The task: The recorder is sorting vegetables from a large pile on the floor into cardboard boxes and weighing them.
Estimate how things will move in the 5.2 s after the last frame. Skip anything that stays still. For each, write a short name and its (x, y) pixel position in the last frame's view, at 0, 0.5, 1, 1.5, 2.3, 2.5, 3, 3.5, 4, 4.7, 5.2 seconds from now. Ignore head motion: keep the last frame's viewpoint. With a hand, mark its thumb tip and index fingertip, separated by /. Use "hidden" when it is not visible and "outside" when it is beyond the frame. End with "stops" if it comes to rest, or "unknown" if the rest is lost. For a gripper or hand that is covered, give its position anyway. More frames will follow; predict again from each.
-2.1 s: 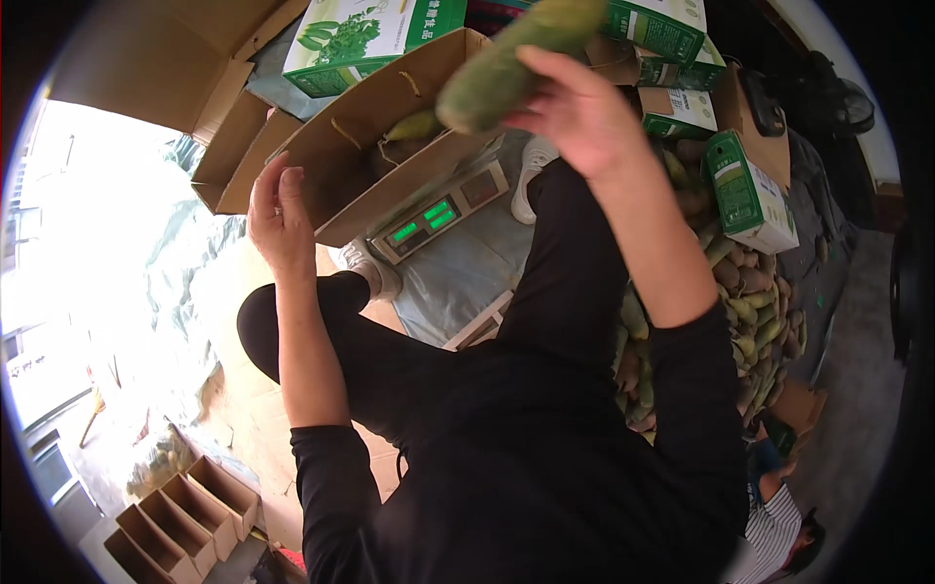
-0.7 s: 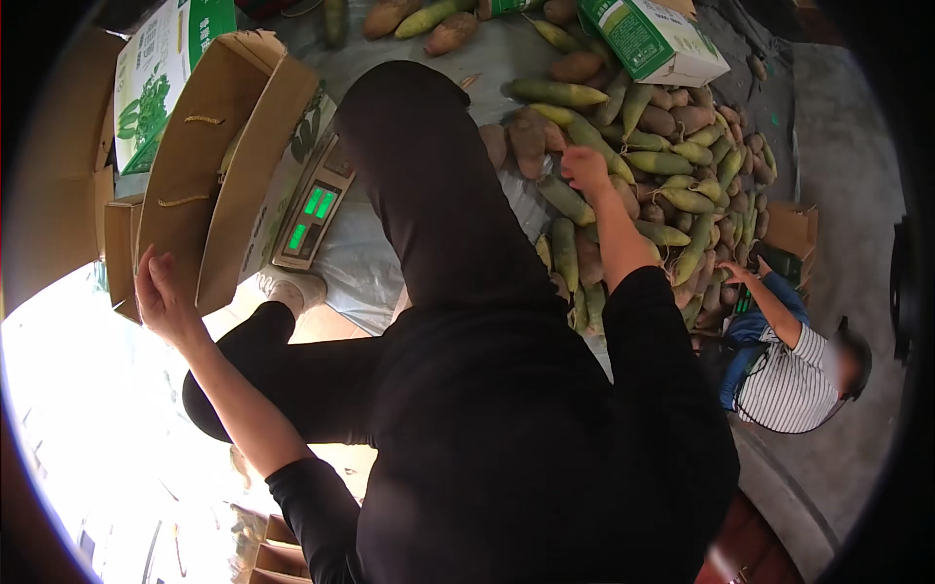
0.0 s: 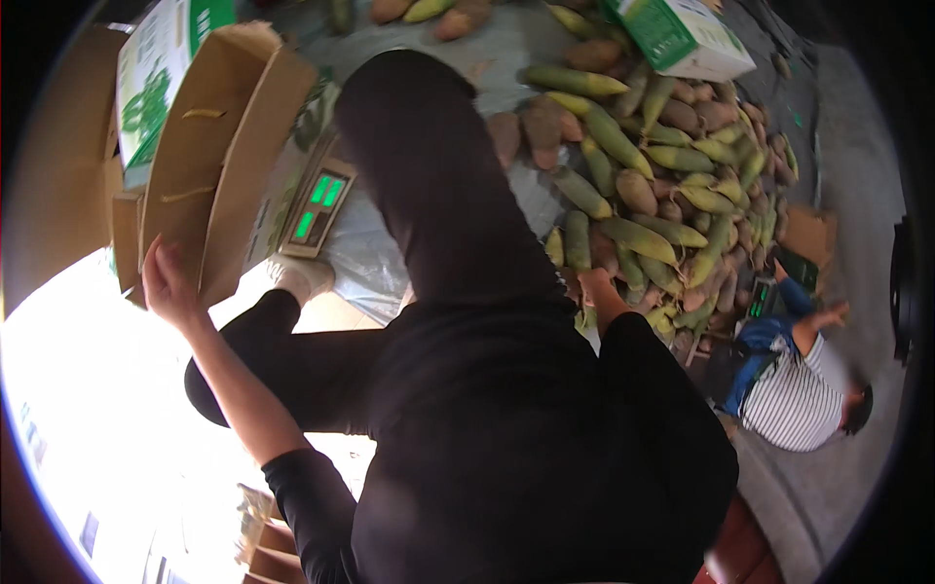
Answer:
green and white carton with rope handles: (226, 161) (212, 184) (199, 186) (197, 189) (200, 195) (206, 197) (213, 182) (201, 192) (215, 194) (199, 185) (196, 187)
green radish: (577, 241) (577, 241) (541, 213) (273, 33) (198, 178) stops
green radish: (637, 239) (637, 239) (637, 239) (637, 239) (637, 239) (637, 239) (637, 239) (637, 239) (602, 232) (480, 54) (143, 211)
left hand: (163, 247)/(162, 236) (156, 268)/(155, 259) (155, 277)/(152, 269) (174, 276)/(171, 269) (162, 285)/(159, 278) (162, 286)/(159, 279) (162, 281)/(158, 273) (161, 281)/(158, 273) (166, 276)/(164, 269) (162, 277)/(159, 272) (150, 284)/(148, 278)
right hand: (585, 268)/(593, 271) (558, 270)/(570, 268) (571, 207)/(570, 210) outside/(389, 6) (199, 113)/(222, 113) (376, 21)/(370, 20) (543, 158)/(543, 159) (555, 202)/(554, 202) (633, 240)/(637, 217) (554, 78)/(555, 36) (176, 158)/(145, 150)

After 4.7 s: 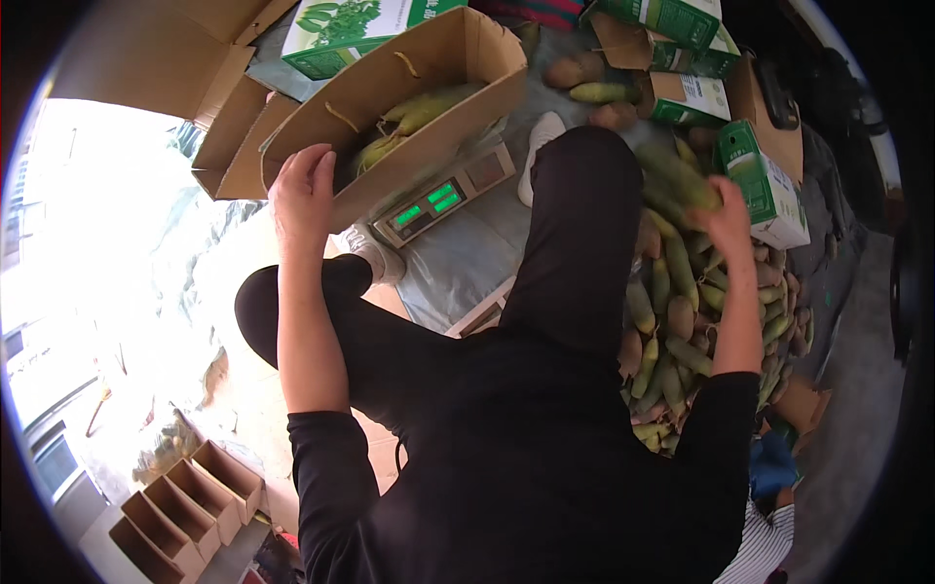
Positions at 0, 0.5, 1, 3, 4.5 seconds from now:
green and white carton with rope handles: (394, 114) (379, 108) (383, 104) (247, 313) (337, 472)
green radish: (676, 175) (376, 89) (367, 126) stops
left hand: (328, 156)/(324, 150) (315, 152)/(312, 147) (308, 157)/(307, 149) (269, 359)/(268, 356) (381, 330)/(377, 328)
right hand: (694, 213)/(709, 184) (425, 77)/(405, 48) (503, 11)/(506, 7) (309, 167)/(319, 158) (497, 106)/(495, 107)

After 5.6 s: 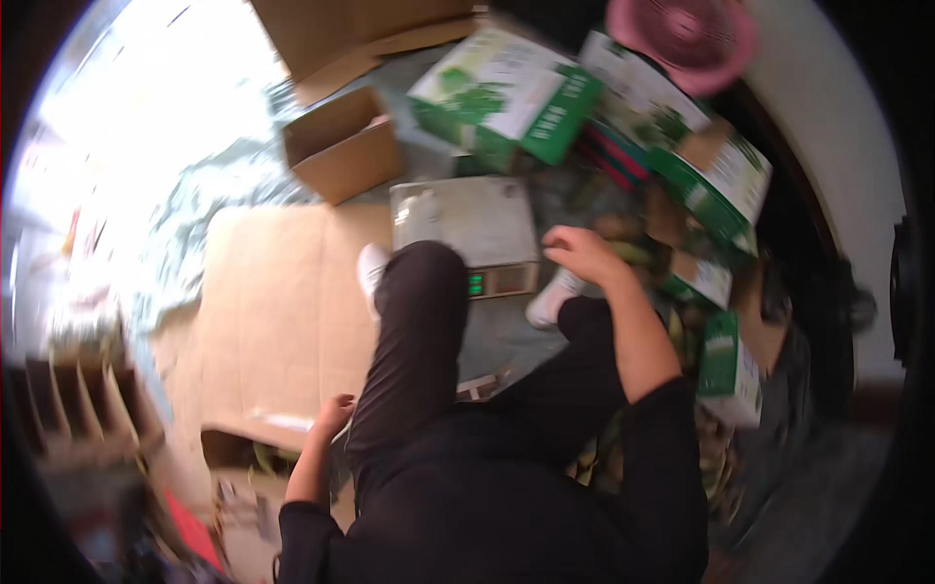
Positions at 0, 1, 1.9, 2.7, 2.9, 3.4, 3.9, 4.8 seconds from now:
green and white carton with rope handles: (716, 182) (716, 182) (742, 203) (741, 256) (711, 237) (559, 228) (509, 220) (504, 220)
left hand: (355, 404)/(354, 398) (402, 238)/(403, 231) (392, 232)/(392, 231) (400, 239)/(404, 230) (415, 261)/(424, 240) (466, 286)/(495, 256) (441, 274)/(453, 268) (437, 241)/(439, 230)
right hand: (551, 253)/(551, 244) (674, 205)/(675, 203) (708, 205)/(705, 209) (787, 288)/(782, 304) (776, 287)/(769, 311) (732, 326)/(711, 316) (703, 305)/(696, 293) (600, 472)/(602, 472)

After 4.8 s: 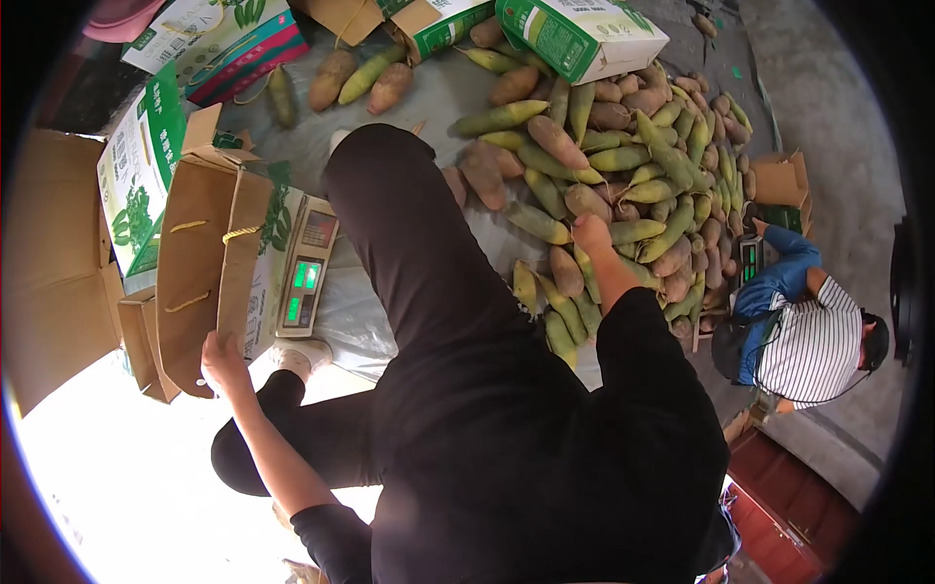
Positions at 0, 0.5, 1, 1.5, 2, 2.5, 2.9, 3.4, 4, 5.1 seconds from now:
green and white carton with rope handles: (226, 263) (215, 271) (204, 281) (195, 295) (184, 286) (196, 285) (208, 272) (212, 264) (193, 273) (190, 314)
green radish: (634, 231) (634, 231) (589, 234) (382, 96) (204, 306) hidden hidden hidden hidden (259, 280)
brown radish: (453, 185) hidden hidden hidden hidden hidden hidden hidden hidden (185, 173)
left hand: (230, 340)/(222, 334) (231, 345)/(221, 336) (231, 341)/(223, 336) (230, 343)/(230, 337) (231, 342)/(234, 337) (232, 344)/(229, 338) (229, 343)/(220, 338) (227, 348)/(220, 342) (235, 344)/(228, 339) (248, 345)/(249, 341)
right hand: (575, 227)/(577, 223) (624, 229)/(621, 216) (609, 246)/(615, 219) (437, 102)/(420, 64) (220, 285)/(202, 276) (204, 218)/(191, 206) (505, 139)/(504, 132) (520, 215)/(526, 199) (477, 174)/(484, 150) (193, 198)/(141, 163)

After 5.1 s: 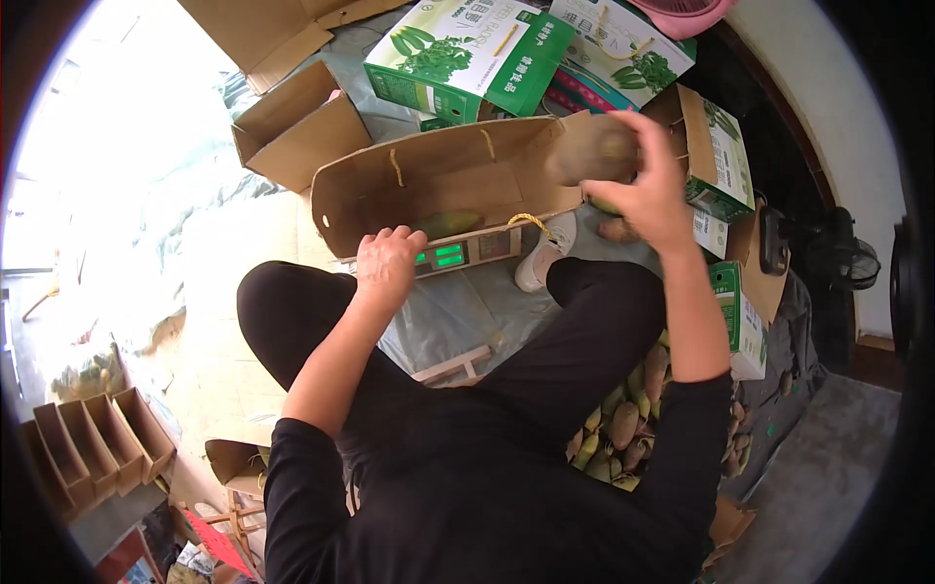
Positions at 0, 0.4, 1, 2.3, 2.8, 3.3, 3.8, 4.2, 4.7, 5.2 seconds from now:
green and white carton with rope handles: (446, 190) (451, 183) (440, 179) (457, 172) (455, 172) (450, 176) (447, 177) (443, 179) (455, 176) (465, 179)
brown radish: (592, 152) (417, 197) (431, 194) stops
large reddish-brown radish: hidden hidden hidden hidden hidden hidden (645, 154) (487, 166) (488, 186) (488, 186)
left hand: (409, 251)/(413, 250) (411, 251)/(416, 250) (398, 234)/(402, 234) (392, 241)/(394, 230) (404, 237)/(404, 234) (405, 237)/(409, 230) (401, 236)/(406, 236) (404, 236)/(409, 236) (403, 232)/(405, 228) (402, 231)/(401, 220)
right hand: (595, 182)/(616, 119) (438, 203)/(417, 177) (495, 160)/(490, 128) (573, 321)/(590, 322) (575, 312)/(589, 301) (613, 304)/(624, 293) (653, 173)/(684, 119) (482, 162)/(516, 123) (591, 155)/(594, 136) (607, 362)/(611, 363)

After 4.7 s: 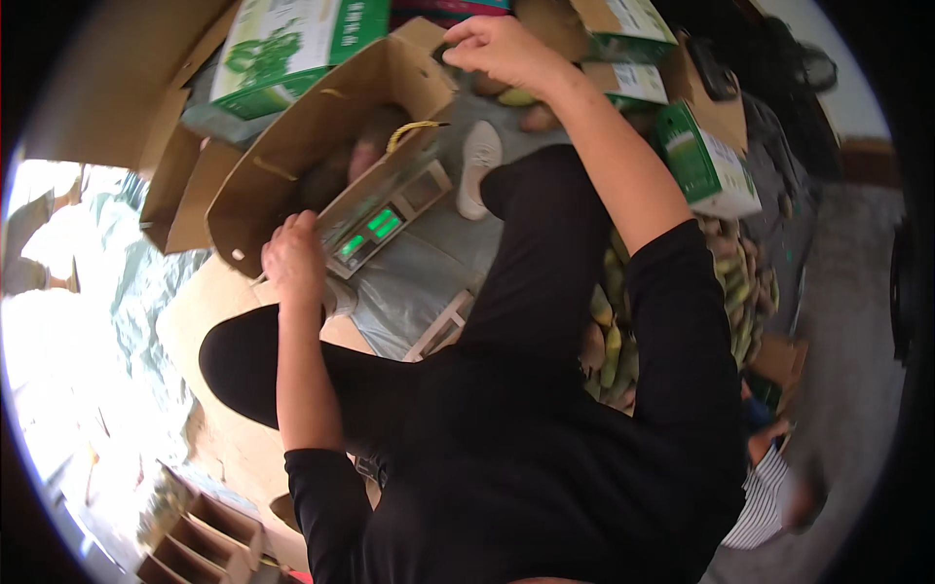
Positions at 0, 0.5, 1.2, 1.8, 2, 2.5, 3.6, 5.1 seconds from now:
green and white carton with rope handles: (333, 153) (347, 149) (351, 147) (332, 153) (337, 152) (331, 156) stops
long reddish-brown radish: (644, 243) (644, 243) (650, 248) (641, 241) (639, 236) (552, 78) hidden (332, 174)
right hand: (448, 58)/(447, 39) (593, 253)/(598, 252) (651, 266)/(672, 266) (647, 251)/(649, 256) (651, 247)/(650, 250) (596, 98)/(599, 80) (599, 128)/(597, 119) (565, 290)/(562, 286)

